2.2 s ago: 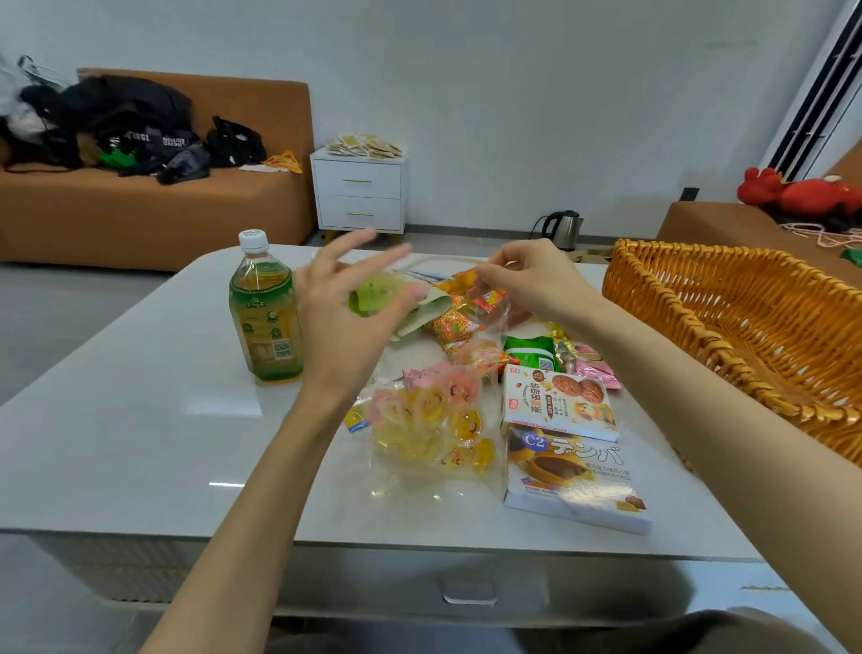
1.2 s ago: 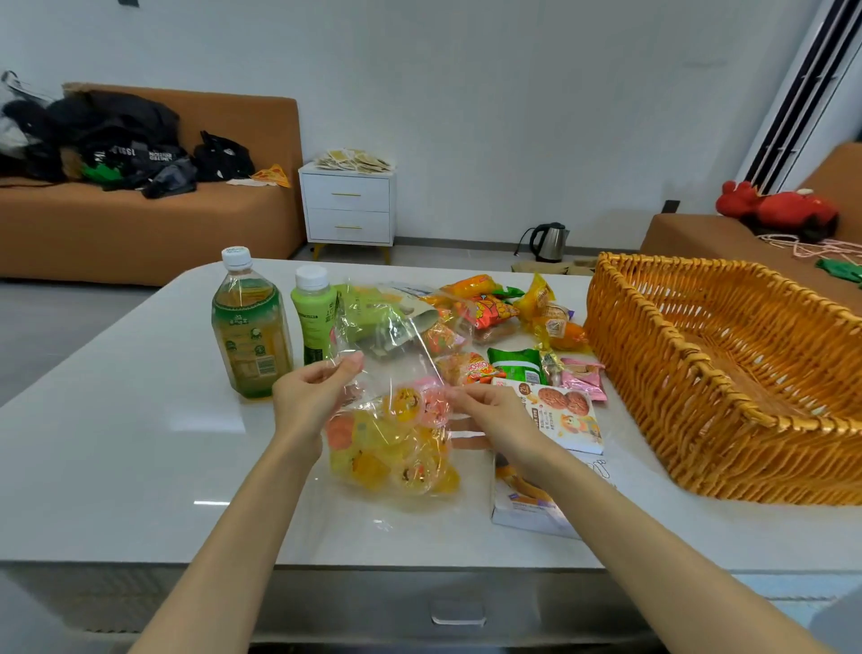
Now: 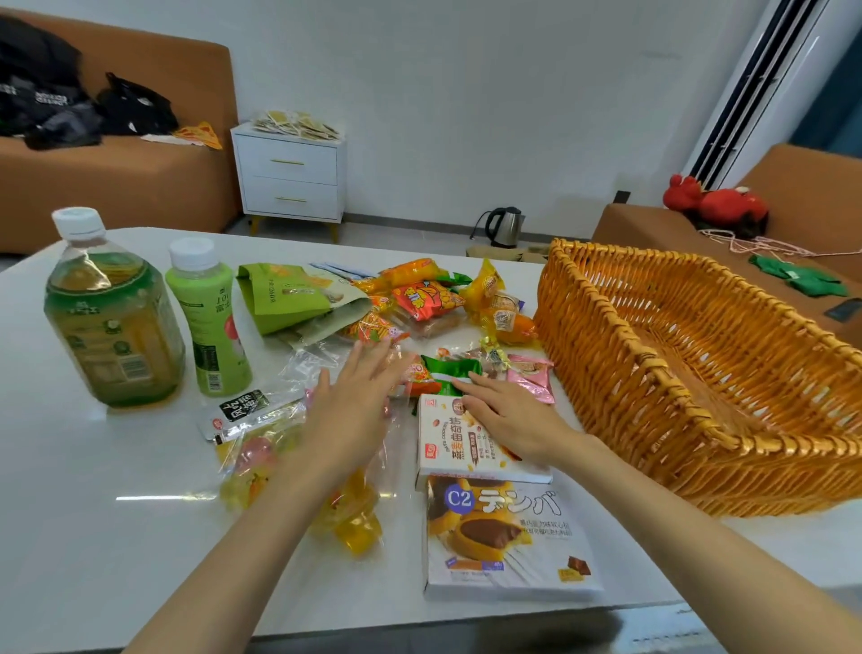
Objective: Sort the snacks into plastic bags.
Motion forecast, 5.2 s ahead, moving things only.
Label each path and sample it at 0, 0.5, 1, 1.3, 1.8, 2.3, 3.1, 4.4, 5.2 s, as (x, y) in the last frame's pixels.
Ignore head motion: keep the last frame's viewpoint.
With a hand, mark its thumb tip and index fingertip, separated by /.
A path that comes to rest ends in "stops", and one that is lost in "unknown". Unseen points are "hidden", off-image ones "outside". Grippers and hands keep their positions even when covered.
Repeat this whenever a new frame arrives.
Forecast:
clear bag of jelly cups: (330, 485) (326, 492) (327, 496) (329, 490) (332, 487) (336, 497) (317, 467) (317, 467) (333, 470)
red snack packet: (426, 301) (426, 301) (426, 301) (426, 301) (426, 301) (431, 305) (464, 325) stops
orange snack packet: (408, 272) (408, 272) (408, 272) (408, 272) (408, 272) (408, 272) (407, 272) (462, 283) (477, 296)
yellow snack packet: (482, 290) (482, 290) (482, 290) (481, 286) (464, 294) hidden hidden hidden hidden
light green snack pouch: (291, 297) (291, 297) (291, 297) (291, 297) (291, 297) (291, 297) (258, 283) (311, 286) (311, 286)
left hand: (381, 397)/(410, 338) (401, 370)/(414, 337) (400, 370)/(412, 338) (386, 345)/(401, 315) (376, 350)/(387, 319) (348, 393)/(375, 371) (344, 325)/(350, 292) (371, 279)/(365, 274) (383, 384)/(397, 386)
right hand: (462, 394)/(451, 375) (498, 333)/(501, 302) (500, 340)/(501, 347) (482, 324)/(487, 322) (480, 303)/(485, 291) (433, 307)/(445, 302) (424, 284)/(412, 267) (462, 279)/(464, 271) (465, 328)/(467, 331)

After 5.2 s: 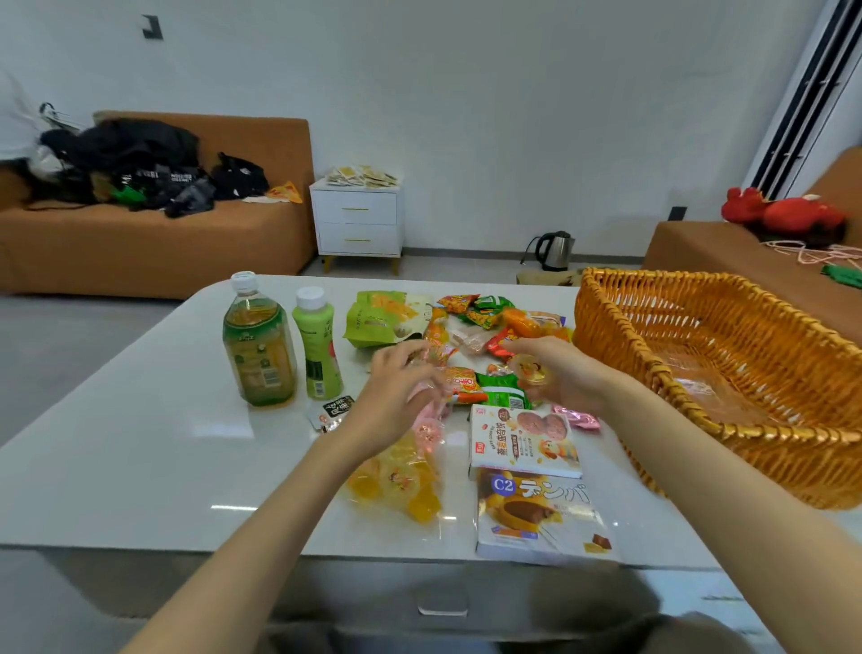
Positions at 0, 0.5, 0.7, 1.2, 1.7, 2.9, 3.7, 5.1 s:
clear bag of jelly cups: (400, 461) (405, 470) (407, 473) (406, 475) (408, 467) (381, 444) (395, 456) (407, 462)
small yellow jelly cup: (531, 371) (475, 339) (447, 367) (454, 387) hidden hidden hidden hidden
left hand: (436, 389)/(447, 391) (423, 437)/(373, 375) (417, 438)/(366, 381) (417, 442)/(373, 390) (408, 405)/(373, 385) (301, 394)/(323, 392) (329, 391)/(343, 378) (263, 360)/(273, 373)
right hand: (496, 347)/(500, 350) (461, 349)/(460, 336) (442, 371)/(446, 363) (453, 386)/(447, 381) (455, 335)/(446, 353) (446, 374)/(425, 368) (449, 377)/(441, 368) (496, 375)/(482, 397)

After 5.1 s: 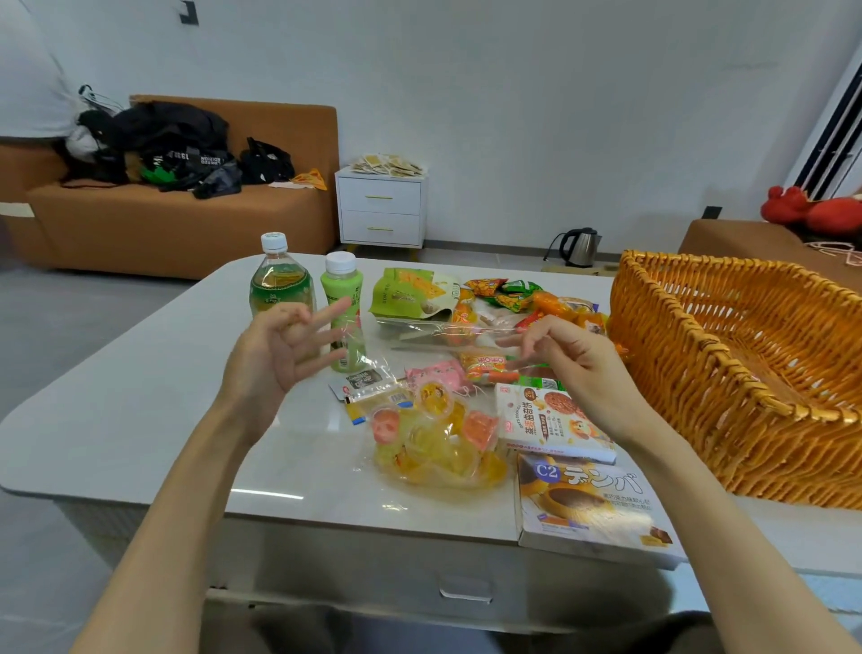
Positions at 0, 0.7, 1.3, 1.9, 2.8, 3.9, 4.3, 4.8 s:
clear bag of jelly cups: (438, 429) (433, 428) (420, 423) (428, 428) (429, 428) (501, 319) (719, 255) outside
left hand: (300, 306)/(310, 319) (368, 324)/(381, 318) (390, 335)/(390, 324) (395, 339)/(394, 325) (360, 329)/(381, 323) (437, 291)/(383, 290) (685, 239)/(718, 275) outside/(757, 278)
right hand: (542, 336)/(526, 358) (569, 332)/(555, 341) (413, 348)/(423, 347) (509, 356)/(495, 343) (522, 364)/(493, 336) (555, 173)/(537, 214) outside/(826, 103) outside

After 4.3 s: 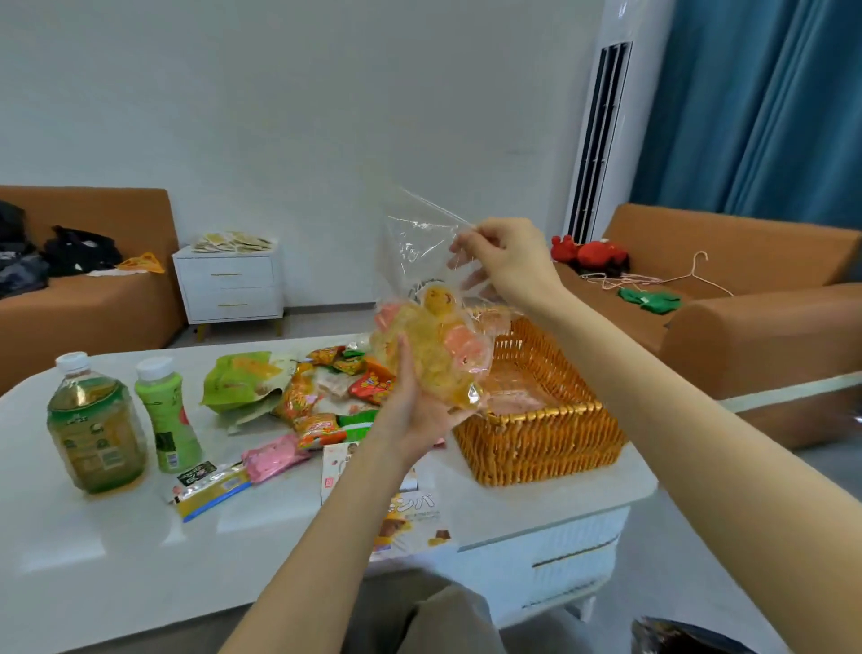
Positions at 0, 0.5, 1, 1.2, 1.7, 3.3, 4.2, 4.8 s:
clear bag of jelly cups: (431, 337) (540, 302) (600, 335) (601, 342) (590, 352) (613, 336) (606, 350) (607, 352)
empty clear plastic bag with white lettering: (512, 394) (512, 394) (539, 406) (543, 403) (523, 394) (530, 414) (529, 422) (539, 427)
left hand: (403, 332)/(451, 343) (506, 289)/(495, 334) (533, 416)/(525, 387) (544, 434)/(549, 386) (544, 438)/(537, 422) (569, 434)/(587, 395) (562, 429)/(580, 408) (561, 397)/(561, 398)
right hand: (467, 233)/(455, 251) (570, 268)/(566, 279) (618, 297)/(604, 306) (627, 308)/(614, 317) (625, 325)/(613, 327) (667, 317)/(656, 311) (659, 321)/(650, 314) (663, 325)/(655, 320)

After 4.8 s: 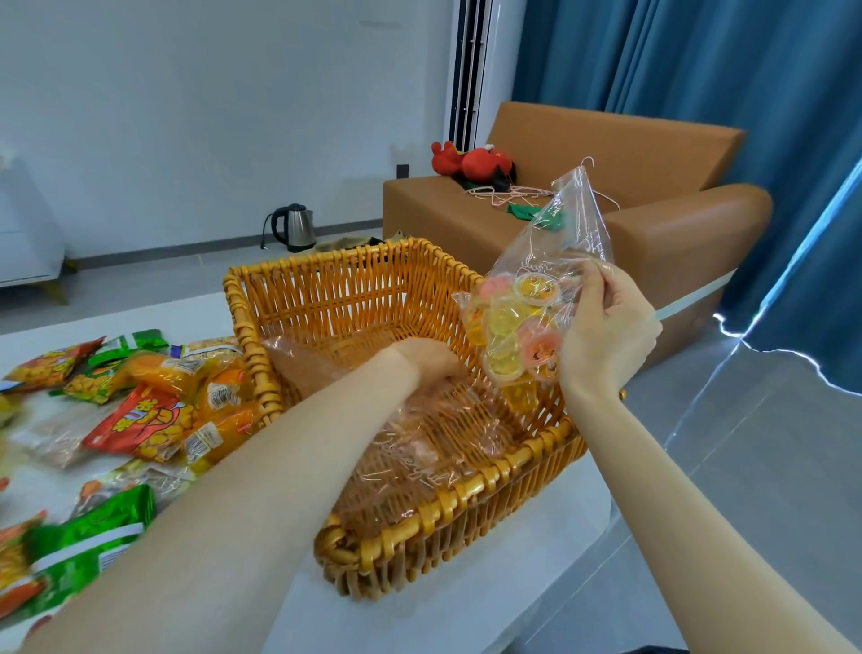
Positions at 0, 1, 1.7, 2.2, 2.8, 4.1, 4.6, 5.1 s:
clear bag of jelly cups: (519, 328) (495, 382) stops
empty clear plastic bag with white lettering: (418, 438) (391, 307) (470, 209) (391, 316) hidden outside outside outside
left hand: (445, 385)/(445, 387) (340, 233)/(325, 226) (326, 353)/(316, 305) (37, 202)/(187, 264) unknown
right hand: (603, 267)/(584, 256) (478, 232)/(478, 233) (551, 199)/(513, 185) (546, 214)/(489, 192) unknown

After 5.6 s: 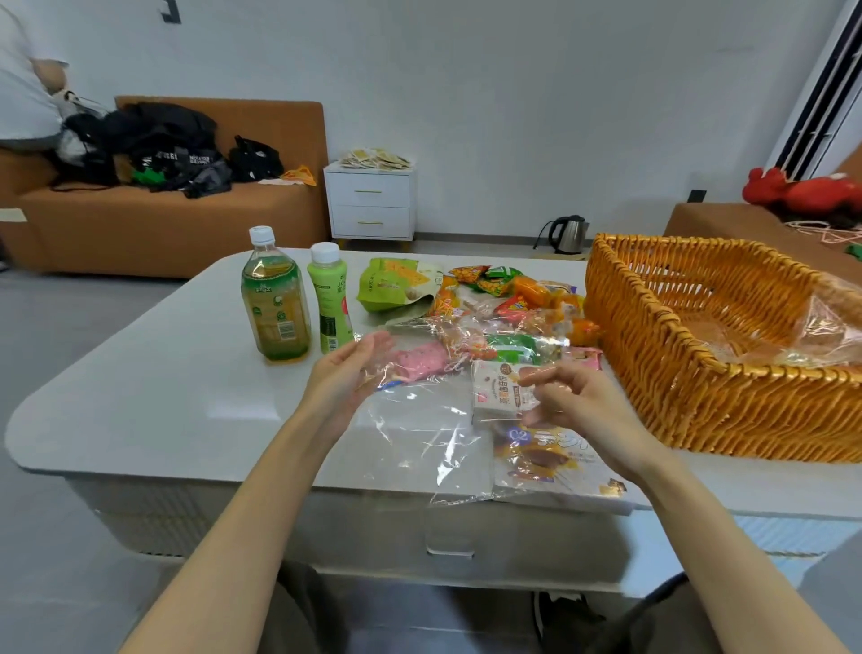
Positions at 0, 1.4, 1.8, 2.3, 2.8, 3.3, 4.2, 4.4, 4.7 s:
empty clear plastic bag with white lettering: (451, 411) (458, 408) (478, 417) (464, 419) (463, 418) (460, 412) (374, 380) (380, 392) (380, 397)
left hand: (374, 337)/(390, 334) (356, 340)/(376, 344) (404, 342)/(429, 346) (423, 355)/(434, 344) (409, 347)/(429, 342) (380, 343)/(400, 342) (290, 313)/(304, 323) (302, 315)/(309, 324) (309, 325)/(316, 334)
right hand: (538, 391)/(518, 383) (531, 379)/(503, 393) (450, 432)/(459, 361) (487, 470)/(484, 439) (464, 450)/(472, 389) (429, 446)/(467, 344) (502, 334)/(508, 321) (495, 357)/(510, 329) (490, 347)/(508, 328)

